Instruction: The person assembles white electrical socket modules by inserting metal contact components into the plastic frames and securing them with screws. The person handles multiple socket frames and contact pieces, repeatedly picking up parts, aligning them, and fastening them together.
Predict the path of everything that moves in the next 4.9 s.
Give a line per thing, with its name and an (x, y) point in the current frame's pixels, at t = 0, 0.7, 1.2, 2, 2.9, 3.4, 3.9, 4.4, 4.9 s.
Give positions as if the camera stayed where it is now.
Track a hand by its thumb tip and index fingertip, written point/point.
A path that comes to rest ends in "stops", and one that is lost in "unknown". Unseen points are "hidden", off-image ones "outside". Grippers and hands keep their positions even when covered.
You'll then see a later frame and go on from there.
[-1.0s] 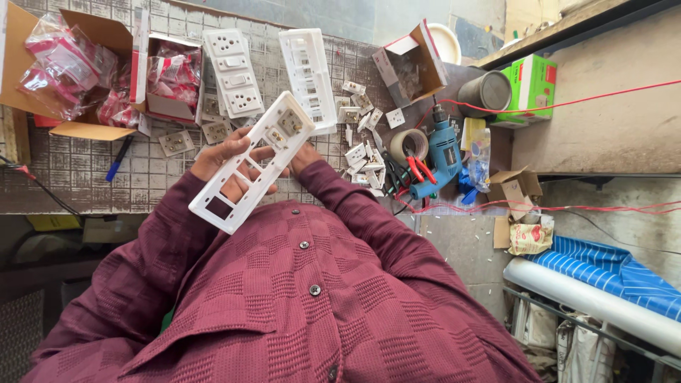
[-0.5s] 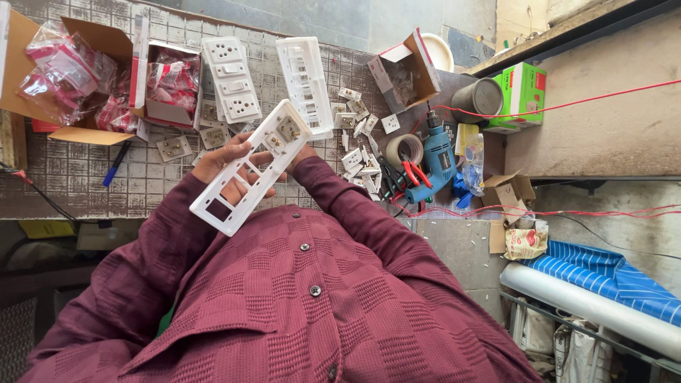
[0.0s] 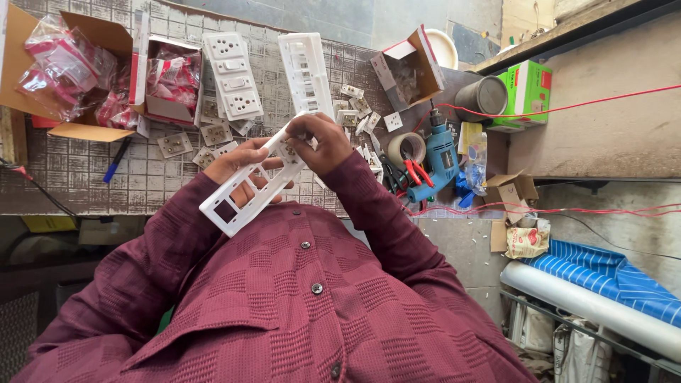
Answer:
white switchboard frame with fitted socket and switch: (259, 173) (261, 175) (261, 176) (257, 179) (232, 158) (245, 165) (261, 157) stops
white square socket module: (355, 157) (355, 157) (355, 157) (355, 157) (355, 157) (350, 159) (266, 148) (265, 143) (257, 145)
left hand: (262, 152)/(277, 143) (263, 156)/(279, 147) (264, 154)/(278, 146) (263, 156)/(276, 149) (251, 171)/(215, 104) (236, 155)/(245, 132) (248, 132)/(262, 123) (259, 151)/(263, 120) (242, 153)/(244, 124)
right hand: (294, 140)/(293, 131) (301, 146)/(289, 142) (304, 139)/(290, 143) (294, 143)/(292, 142) (368, 145)/(367, 134) (345, 154)/(349, 147) (283, 153)/(282, 144) (283, 154)/(295, 152) (282, 145)/(302, 137)

